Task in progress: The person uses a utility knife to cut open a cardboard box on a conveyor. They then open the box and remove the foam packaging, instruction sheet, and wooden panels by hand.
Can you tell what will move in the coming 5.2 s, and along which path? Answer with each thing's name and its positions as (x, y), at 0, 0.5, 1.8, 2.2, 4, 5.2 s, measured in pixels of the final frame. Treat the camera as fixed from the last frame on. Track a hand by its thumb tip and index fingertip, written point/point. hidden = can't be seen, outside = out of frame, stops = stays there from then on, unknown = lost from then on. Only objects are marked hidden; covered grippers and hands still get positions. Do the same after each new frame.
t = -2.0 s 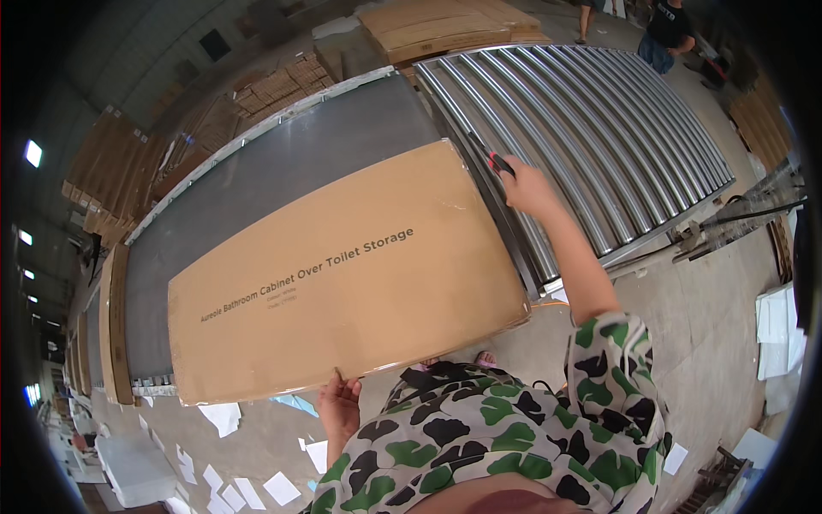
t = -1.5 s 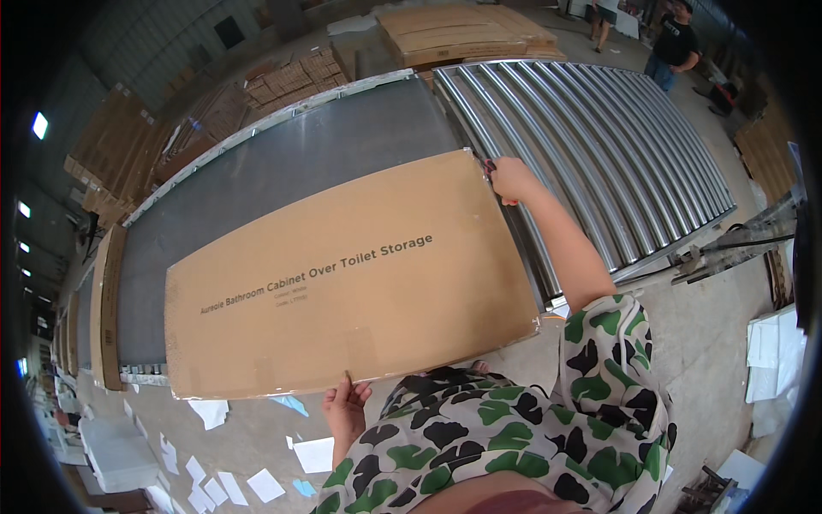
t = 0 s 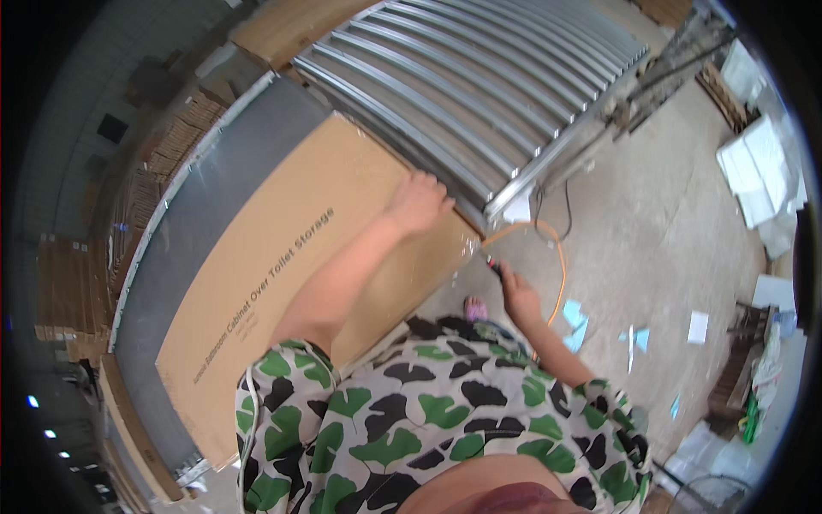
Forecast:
red and black utility knife: (493, 266) (530, 251) (369, 146) (357, 150) (373, 61) (312, 374)
long printed cardboard box: (302, 283) (302, 283) (249, 340) (276, 299) (274, 357) (221, 395)
large white foam sheet: hidden hidden (273, 356) (273, 356) (205, 171) (230, 158)
left hand: (447, 199)/(437, 194) (435, 274)/(432, 250) (215, 386)/(210, 381) (154, 235)/(128, 231) (279, 416)/(272, 418) (233, 443)/(225, 437)
right hand: (507, 285)/(502, 260) (524, 281)/(527, 264) (368, 168)/(349, 140) (356, 166)/(350, 150) (359, 85)/(359, 83) (322, 381)/(325, 371)

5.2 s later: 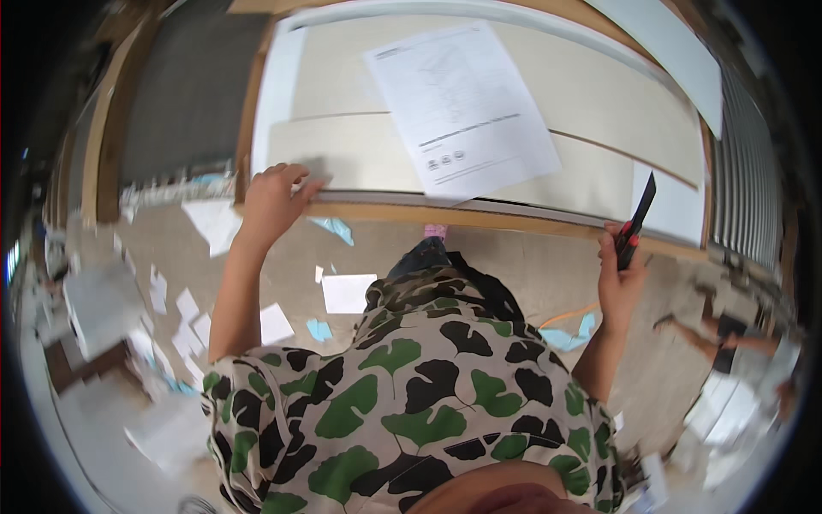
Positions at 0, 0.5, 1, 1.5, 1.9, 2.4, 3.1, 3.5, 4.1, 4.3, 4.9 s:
red and black utility knife: (633, 229) (551, 224) (507, 236) (490, 229) (322, 94) (233, 101) (206, 126) stops
long printed cardboard box: (475, 122) (444, 129) (394, 127) (394, 103) (354, 102) (372, 112) stops
left hand: (311, 187)/(302, 171) (255, 189)/(251, 177) (294, 193)/(314, 155) (311, 194)/(325, 152) (314, 173)/(313, 140) (257, 181)/(256, 174) (278, 237)/(273, 217) (293, 243)/(283, 217) (315, 237)/(306, 215) (316, 241)/(309, 217) (297, 246)/(291, 219)
right hand: (607, 234)/(609, 227) (534, 227)/(541, 213) (483, 225)/(499, 220) (463, 226)/(481, 217) (341, 123)/(357, 94) (237, 114)/(244, 94) (321, 192)/(304, 158) (326, 188)/(309, 154) (343, 191)/(298, 151) (339, 188)/(300, 162) (338, 183)/(304, 138)

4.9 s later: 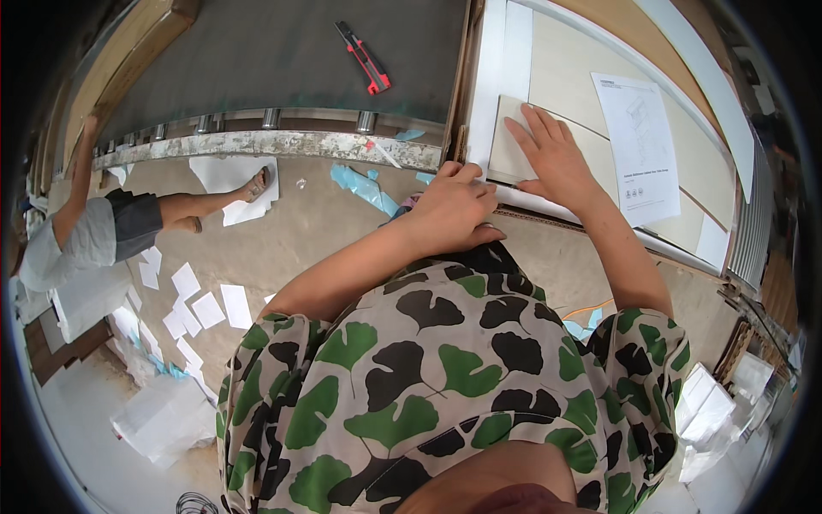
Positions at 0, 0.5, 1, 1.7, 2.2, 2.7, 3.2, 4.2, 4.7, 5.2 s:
printed instruction sheet: (638, 146) (638, 146) (638, 146) (638, 146) (638, 146) (647, 153) (669, 153) (691, 126) (713, 167) hidden
stack of long wooden panels: (597, 161) (597, 161) (597, 161) (597, 161) (597, 161) (644, 182) (685, 209) (704, 171) (734, 229) (709, 174)
left hand: (496, 233)/(487, 201) (497, 228)/(485, 198) (482, 161)/(509, 121) (495, 161)/(516, 142) (501, 154)/(516, 147) (504, 149)/(520, 144) (523, 134)/(545, 127) (561, 69)/(562, 46) (536, 170)/(542, 148) (575, 75)/(583, 34)
right hand: (527, 175)/(512, 119) (533, 176)/(516, 132) (516, 173)/(513, 139) (526, 171)/(528, 121) (536, 169)/(532, 126) (542, 165)/(538, 127) (588, 153)/(590, 125) (579, 164)/(590, 137) (576, 174)/(574, 163) (607, 188)/(607, 173)

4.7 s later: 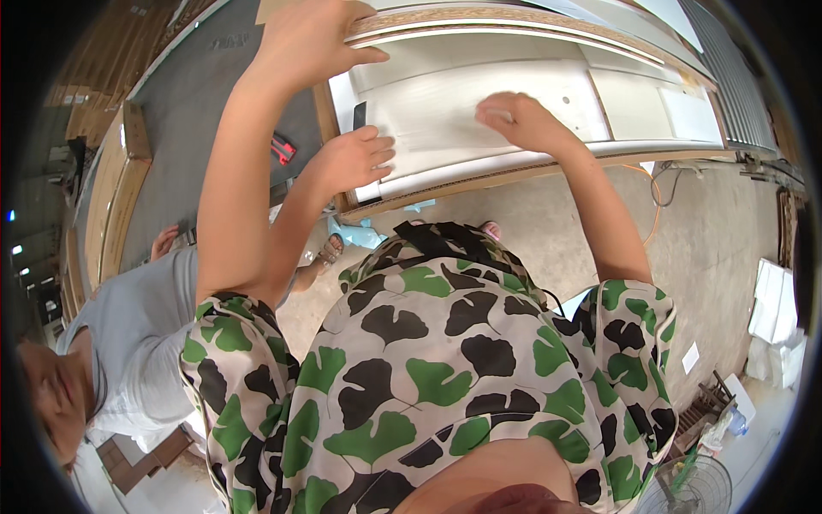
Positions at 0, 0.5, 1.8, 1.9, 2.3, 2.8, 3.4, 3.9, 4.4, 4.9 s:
printed instruction sheet: (578, 13) hidden outside outside outside outside stops
stack of long wooden panels: (527, 21) (517, 19) (538, 25) (534, 26) (522, 30) (537, 31) (540, 41) (539, 37) stops
small white foam block: (690, 116) (690, 116) (690, 116) (690, 116) (690, 116) (690, 116) (696, 108) (701, 96) (679, 102) (679, 102)
left hand: (371, 159)/(384, 135) (370, 54)/(359, 16) (339, 63)/(337, 21) (335, 64)/(335, 22) (336, 67)/(334, 23) (345, 67)/(339, 24) (326, 75)/(323, 30) (327, 70)/(321, 24) (332, 73)/(321, 28) (336, 72)/(334, 23)
right hand: (484, 131)/(482, 123) (532, 125)/(528, 110) (612, 132)/(621, 100) (612, 131)/(620, 99) (631, 115)/(625, 103) (636, 118)/(644, 101) (662, 112)/(670, 102) (693, 103)/(699, 94) (605, 118)/(617, 102) (583, 112)/(584, 91)

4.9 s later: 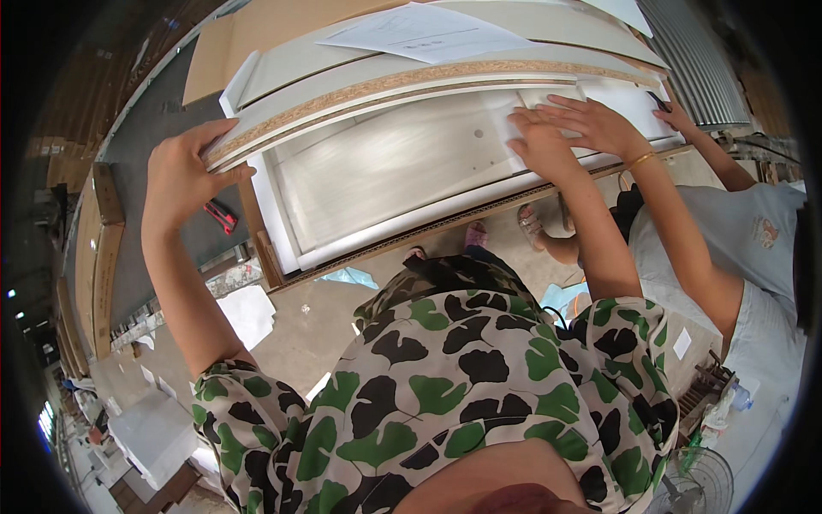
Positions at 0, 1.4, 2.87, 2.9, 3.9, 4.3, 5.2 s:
printed instruction sheet: (424, 32) (427, 35) (424, 35) (430, 32) (425, 35) (408, 38) (410, 38)
stack of long wooden panels: (430, 75) (440, 77) (431, 83) (434, 81) (434, 78) (405, 82) (405, 80)
right hand: (512, 139)/(512, 115) (449, 119)/(433, 109) (489, 105)/(483, 97) (483, 115)/(477, 106) (469, 166)/(456, 143) (476, 180)/(458, 141) (469, 181)/(428, 155)

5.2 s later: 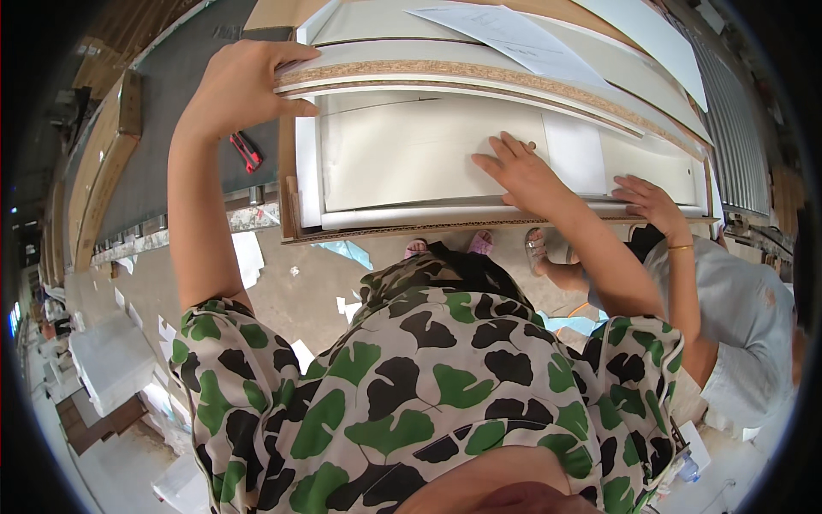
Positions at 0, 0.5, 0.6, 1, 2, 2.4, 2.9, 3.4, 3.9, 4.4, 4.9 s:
printed instruction sheet: (514, 39) (526, 40) (535, 39) (527, 37) (512, 32) (515, 39) (512, 42) (512, 41) (514, 40) stops
stack of long wooden panels: (495, 75) (490, 66) (493, 53) (515, 45) (512, 62) (516, 74) (512, 78) (512, 75) (516, 74) (513, 79) (520, 77)
white wooden panel: (430, 154) (418, 116) (418, 95) (414, 90) (434, 110) (421, 121) (417, 120) (415, 114) (410, 116) (425, 123) (470, 163)
left hand: (302, 103)/(309, 51) (299, 98)/(307, 45) (305, 92)/(309, 43) (308, 87)/(304, 46) (289, 100)/(302, 50) (287, 104)/(295, 57) (286, 110)/(294, 59) (288, 112)/(292, 61) (292, 111)/(296, 59) (292, 116)/(300, 63) (298, 115)/(303, 63)
right hand: (508, 189)/(479, 152) (527, 125)/(516, 105) (521, 101)/(517, 81) (526, 86)/(516, 59) (529, 119)/(518, 96) (521, 127)/(512, 110) (519, 131)/(513, 115) (513, 125)/(505, 112) (514, 125)/(505, 112) (514, 135)/(510, 120) (551, 180)/(550, 164)

